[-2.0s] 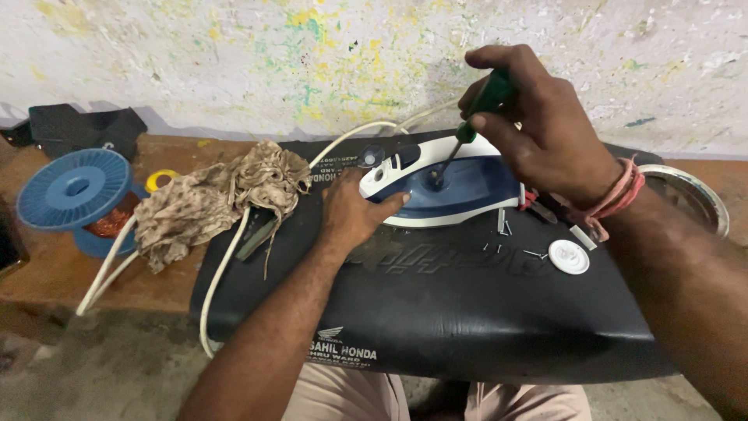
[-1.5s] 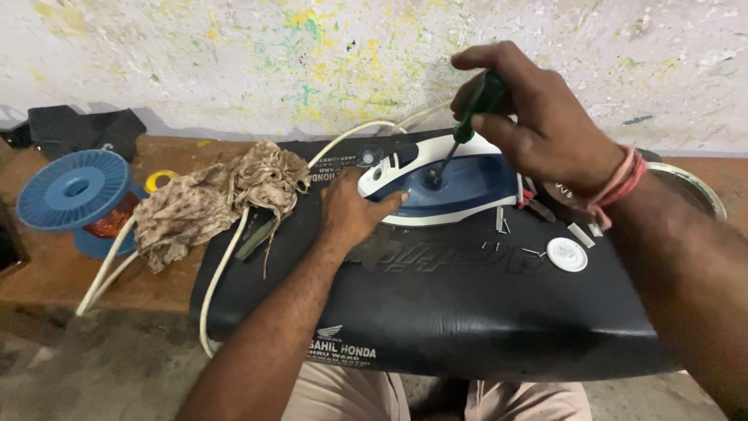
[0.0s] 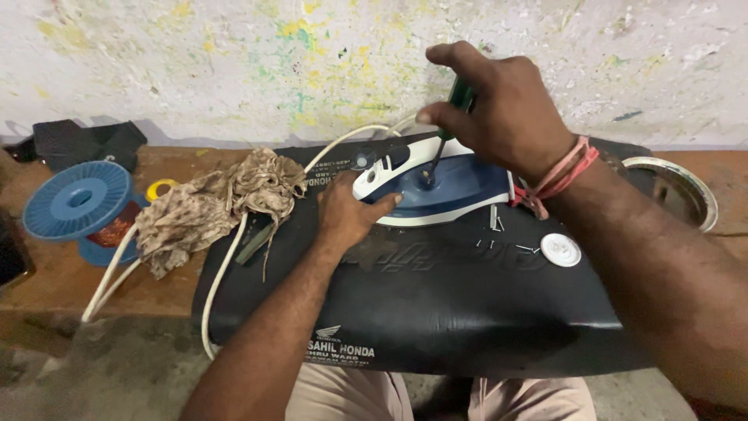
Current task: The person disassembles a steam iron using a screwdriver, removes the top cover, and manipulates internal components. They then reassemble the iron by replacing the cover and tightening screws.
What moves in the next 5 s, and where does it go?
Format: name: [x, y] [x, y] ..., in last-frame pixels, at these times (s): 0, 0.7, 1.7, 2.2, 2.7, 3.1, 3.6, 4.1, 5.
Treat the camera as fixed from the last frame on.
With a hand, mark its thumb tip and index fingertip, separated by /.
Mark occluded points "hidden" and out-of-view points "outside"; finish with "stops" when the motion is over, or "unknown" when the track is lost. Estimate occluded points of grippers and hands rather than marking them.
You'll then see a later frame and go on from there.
right hand: [433, 114]/[434, 49] [426, 117]/[420, 59] [429, 122]/[433, 63] [427, 113]/[427, 41] [421, 128]/[419, 54] [420, 131]/[415, 57] [434, 128]/[438, 60] [431, 122]/[434, 56] [425, 126]/[418, 71]

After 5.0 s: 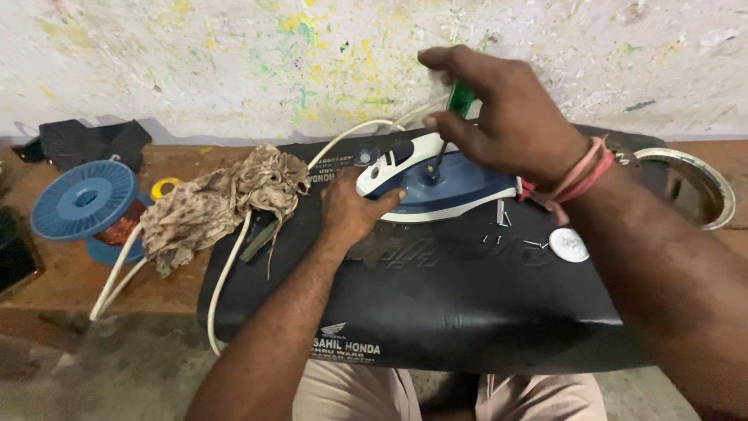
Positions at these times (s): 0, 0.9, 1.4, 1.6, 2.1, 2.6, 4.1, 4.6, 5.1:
right hand: [427, 119]/[419, 61] [423, 120]/[418, 46] [422, 124]/[414, 51] [426, 125]/[425, 63] [440, 112]/[436, 60] [435, 116]/[442, 55] [439, 111]/[440, 63] [436, 117]/[417, 73] [445, 114]/[427, 61]

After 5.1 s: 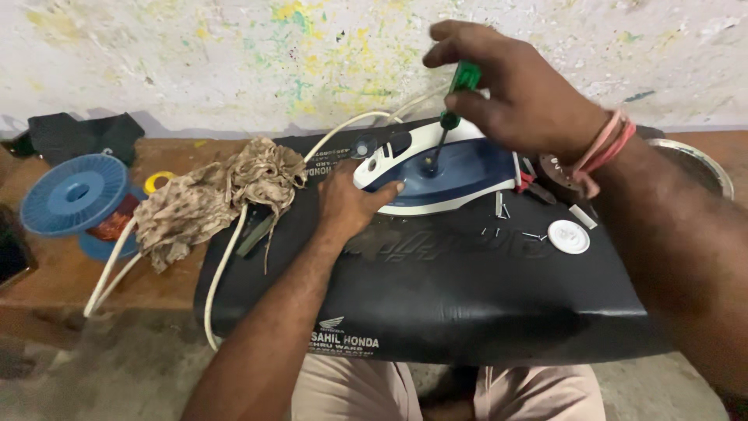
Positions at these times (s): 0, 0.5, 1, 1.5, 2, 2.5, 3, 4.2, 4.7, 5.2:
right hand: [447, 107]/[429, 53] [440, 102]/[447, 52] [427, 103]/[437, 56] [451, 102]/[432, 57] [440, 112]/[433, 44] [430, 98]/[440, 58] [448, 105]/[426, 59] [434, 96]/[460, 54] [446, 112]/[427, 76] [442, 106]/[471, 64]

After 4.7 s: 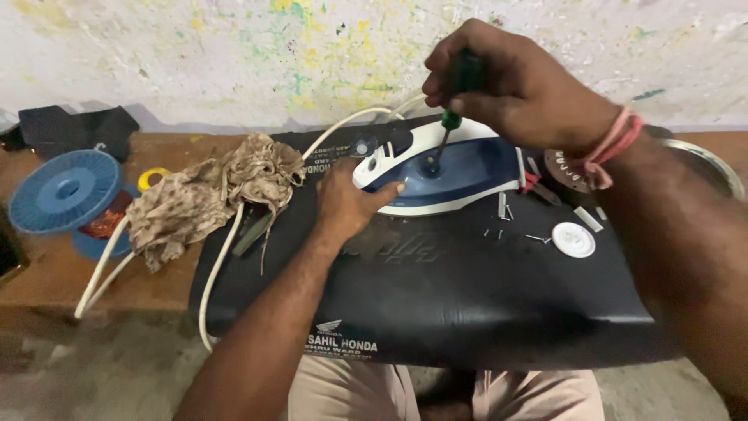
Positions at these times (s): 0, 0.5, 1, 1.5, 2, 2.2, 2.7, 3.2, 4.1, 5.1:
blue and white steam iron: [441, 170] [441, 170] [441, 170] [441, 170] [441, 170] [441, 170] [441, 170] [438, 167] [452, 167] [413, 161]
green-handled screwdriver: [453, 115] [456, 116] [452, 112] [452, 116] [459, 114] [453, 112] [453, 116] [478, 119] [483, 270] [483, 277]
left hand: [400, 187]/[371, 160] [401, 188]/[365, 162] [403, 186]/[371, 160] [403, 185]/[370, 159] [400, 185]/[372, 162] [400, 184]/[370, 157] [401, 186]/[371, 161] [391, 179]/[365, 155] [466, 140]/[448, 102] [422, 114]/[374, 93]
right hand: [447, 105]/[428, 67] [443, 99]/[475, 54] [457, 101]/[445, 77] [456, 102]/[432, 78] [463, 108]/[451, 85] [466, 103]/[454, 77] [458, 110]/[463, 89] [469, 82]/[514, 95] [512, 286]/[518, 268] [515, 304]/[515, 282]

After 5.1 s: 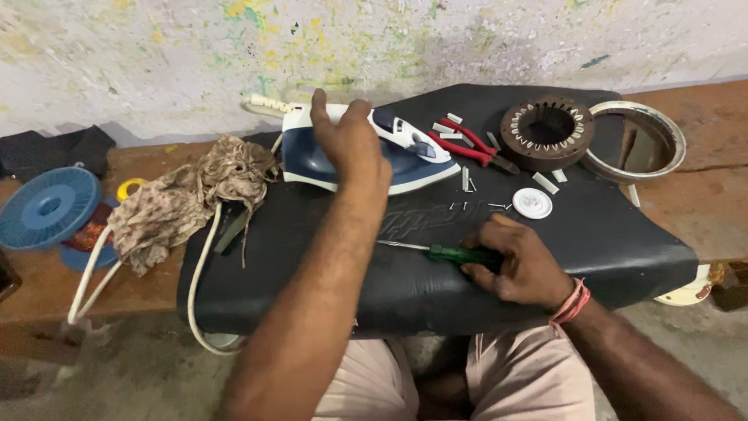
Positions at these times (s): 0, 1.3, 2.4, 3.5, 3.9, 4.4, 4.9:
blue and white steam iron: [360, 150] [388, 138] stops
small metal screw: hidden hidden [385, 135] [418, 183] [429, 200] [411, 169] [391, 136]
left hand: [366, 105]/[322, 91] [485, 203]/[502, 199] [376, 139]/[378, 132] [423, 208]/[444, 194] [420, 204]/[437, 192] [421, 195]/[429, 183] [385, 140]/[387, 134]

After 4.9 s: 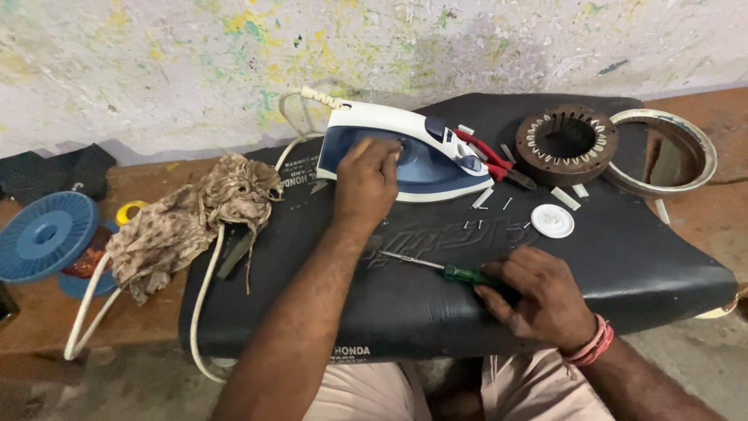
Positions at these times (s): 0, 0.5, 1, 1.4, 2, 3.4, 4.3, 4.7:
green-handled screwdriver: [453, 272] [453, 272] [453, 271] [453, 272] [452, 274] [387, 94] [395, 99] [394, 99]
left hand: [394, 153]/[397, 147] [394, 154]/[397, 149] [412, 161]/[403, 156] [406, 153]/[395, 152] [405, 150]/[394, 155] [374, 158]/[388, 136] [376, 164]/[387, 139] [376, 164]/[386, 140]
right hand: [486, 293]/[488, 270] [483, 294]/[487, 271] [482, 293]/[487, 270] [482, 293]/[485, 271] [479, 296]/[491, 274] [387, 71]/[366, 50] [402, 76]/[389, 58] [396, 82]/[390, 68]

